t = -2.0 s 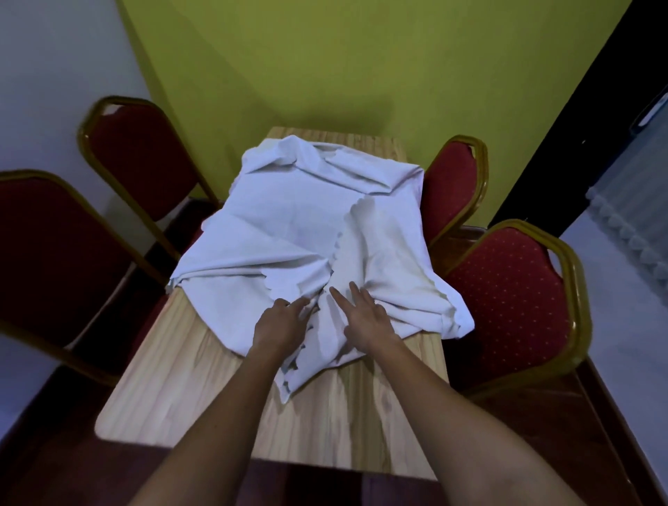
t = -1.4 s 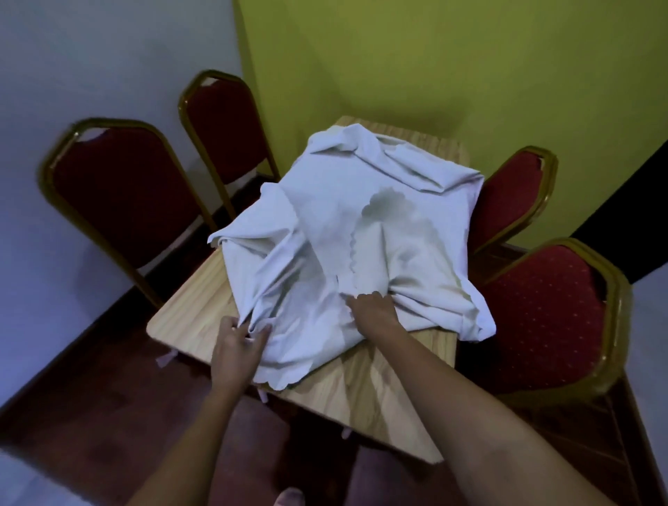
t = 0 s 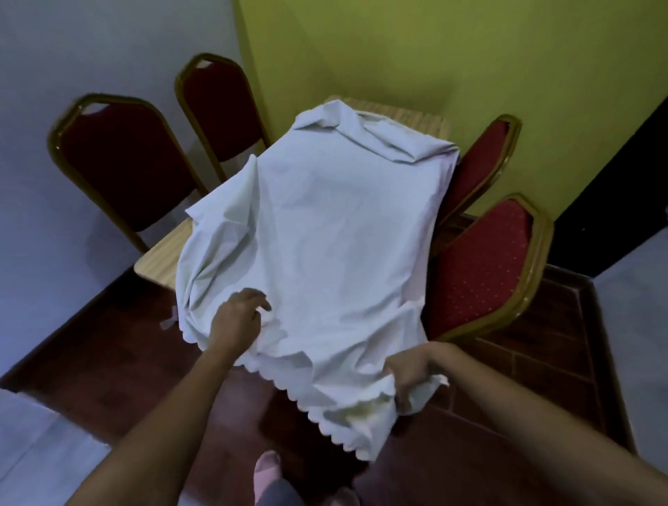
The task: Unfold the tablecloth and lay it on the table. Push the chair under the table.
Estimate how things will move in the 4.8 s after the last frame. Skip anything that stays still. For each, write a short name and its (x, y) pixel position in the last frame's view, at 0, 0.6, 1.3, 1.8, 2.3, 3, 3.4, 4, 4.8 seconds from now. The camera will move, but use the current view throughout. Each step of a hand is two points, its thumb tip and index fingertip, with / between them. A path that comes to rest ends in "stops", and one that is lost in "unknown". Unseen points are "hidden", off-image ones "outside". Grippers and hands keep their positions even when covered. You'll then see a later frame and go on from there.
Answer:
white scalloped tablecloth: (329, 256) (317, 243) (295, 227) (281, 216) (278, 231) (292, 228) (325, 204) stops
left hand: (244, 316)/(264, 314) (205, 253)/(208, 263) (223, 232)/(196, 220) (91, 259)/(96, 256) (121, 287)/(118, 290) (261, 290)/(246, 271) (397, 264)/(396, 241) (551, 231)/(550, 207) (612, 221)/(613, 202)
right hand: (405, 418)/(390, 412) (305, 319)/(314, 292) (234, 298)/(238, 264) (237, 306)/(246, 262) (235, 305)/(242, 268) (329, 327)/(344, 299) (431, 261)/(441, 226) (637, 244)/(659, 202) (643, 238)/(646, 206)

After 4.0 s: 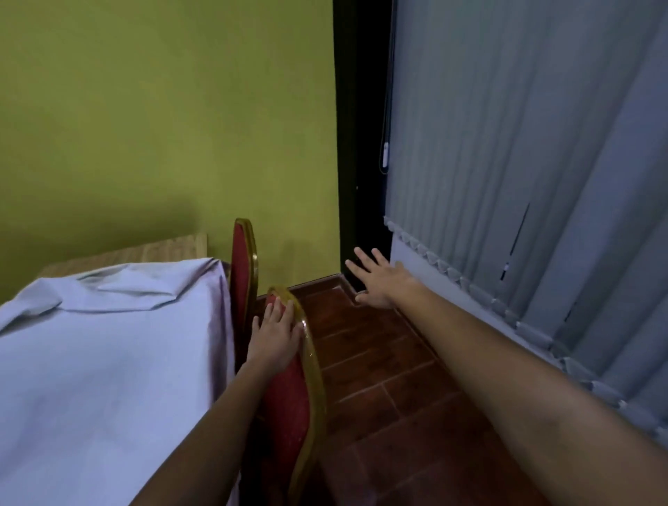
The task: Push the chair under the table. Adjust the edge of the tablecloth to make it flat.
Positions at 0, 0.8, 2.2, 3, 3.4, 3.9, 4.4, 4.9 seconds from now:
white scalloped tablecloth: (99, 381) (99, 381) (99, 381) (137, 289) (147, 290) (151, 296) (150, 276) (154, 259)
left hand: (301, 319)/(290, 296) (349, 264)/(342, 250) (231, 221)/(217, 219) (198, 258)/(178, 257) (200, 262)/(188, 265) (202, 267)/(174, 276) (208, 266)/(167, 269) (178, 243)/(148, 262)
right hand: (357, 294)/(348, 257) (372, 265)/(360, 243) (252, 205)/(244, 190) (202, 222)/(187, 215) (198, 238)/(183, 238) (185, 254)/(174, 259) (180, 262)/(169, 266) (182, 257)/(183, 254)

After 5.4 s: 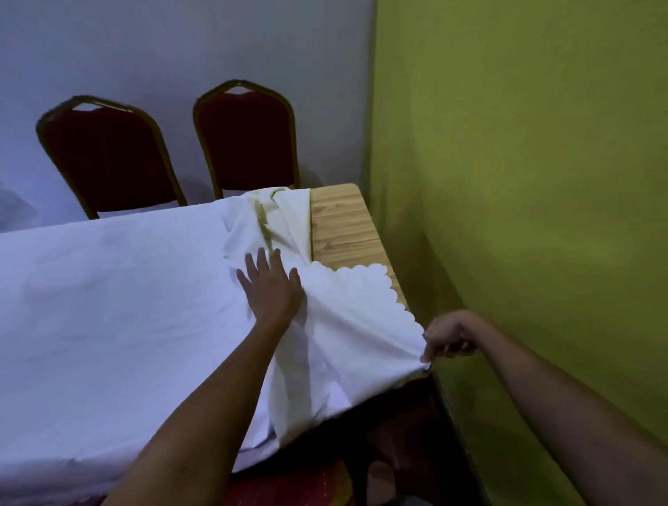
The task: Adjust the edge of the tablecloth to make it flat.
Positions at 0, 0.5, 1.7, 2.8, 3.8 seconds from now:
white scalloped tablecloth: (172, 329) (198, 325) (209, 316) (251, 272) (274, 259)
left hand: (292, 270)/(274, 251) (327, 335)/(312, 307) (310, 325)/(291, 302) (298, 252)/(280, 243) (321, 230)/(304, 219)
right hand: (425, 365)/(437, 353) (432, 324)/(441, 316) (477, 375)/(480, 368) (391, 216)/(394, 221) (375, 182)/(379, 185)

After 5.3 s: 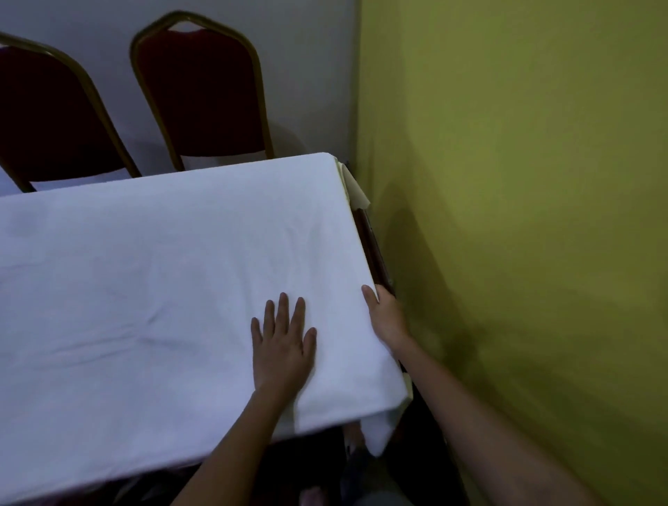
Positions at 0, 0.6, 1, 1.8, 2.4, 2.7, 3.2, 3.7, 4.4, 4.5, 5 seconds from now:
white scalloped tablecloth: (177, 313) (190, 324) (185, 313) (213, 249) (215, 255) (207, 255) (209, 259) (213, 265) (179, 322) (177, 324) (120, 344)
left hand: (311, 329)/(298, 297) (344, 407)/(336, 356) (329, 380)/(313, 332) (328, 173)/(318, 158) (323, 158)/(311, 146) (326, 164)/(312, 148) (325, 156)/(318, 144) (323, 185)/(312, 169) (350, 371)/(331, 327) (354, 401)/(331, 343) (359, 434)/(343, 390)
right hand: (365, 288)/(363, 300) (414, 429)/(431, 444) (420, 362)/(408, 356) (353, 184)/(357, 168) (339, 183)/(333, 167) (331, 156)/(326, 158) (350, 168)/(344, 170) (334, 191)/(337, 175) (377, 347)/(385, 319) (383, 366)/(390, 333) (423, 411)/(405, 360)

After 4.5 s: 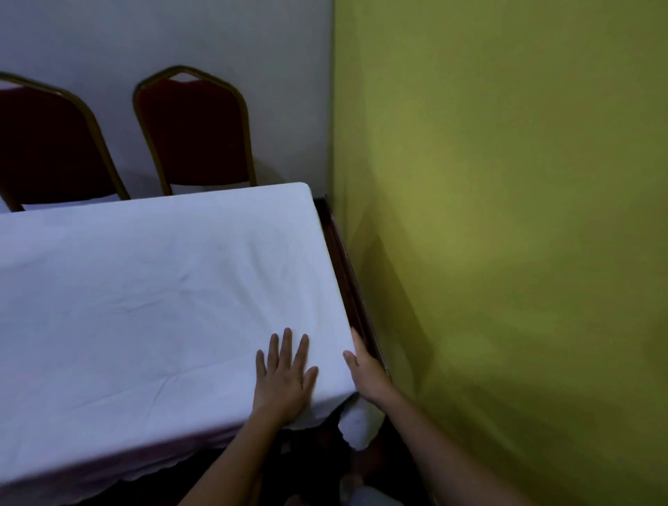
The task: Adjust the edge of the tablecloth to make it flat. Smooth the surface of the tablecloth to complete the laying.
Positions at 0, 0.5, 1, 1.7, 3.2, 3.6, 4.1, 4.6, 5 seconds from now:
white scalloped tablecloth: (162, 323) (109, 338) (74, 345) (74, 345) (23, 320) (2, 342) outside outside (25, 347)
left hand: (315, 369)/(299, 330) (321, 404)/(309, 370) (147, 430)/(137, 396) outside outside outside outside outside outside
right hand: (344, 351)/(351, 326) (376, 387)/(362, 346) (233, 366)/(225, 341) outside outside outside outside outside outside

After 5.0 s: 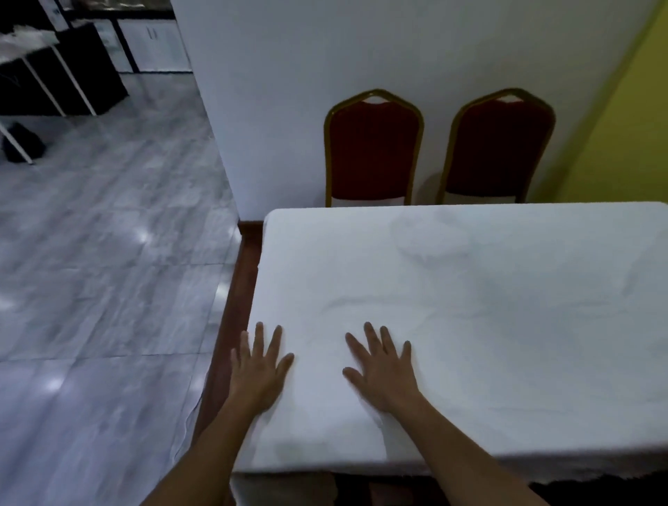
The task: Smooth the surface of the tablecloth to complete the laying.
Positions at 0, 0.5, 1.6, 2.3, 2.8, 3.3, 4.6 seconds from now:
white scalloped tablecloth: (470, 323) (447, 322) (452, 317) (448, 308) (434, 308) (443, 322) (487, 328)
left hand: (290, 351)/(273, 324) (287, 230)/(277, 219) (295, 252)/(287, 238) (361, 302)/(390, 296) (318, 246)/(338, 235) (301, 225)/(309, 210) (412, 228)/(414, 213)
right hand: (345, 366)/(351, 331) (305, 267)/(320, 247) (324, 283)/(348, 272) (376, 334)/(413, 349) (359, 329)/(392, 335) (310, 264)/(336, 259) (424, 270)/(445, 262)

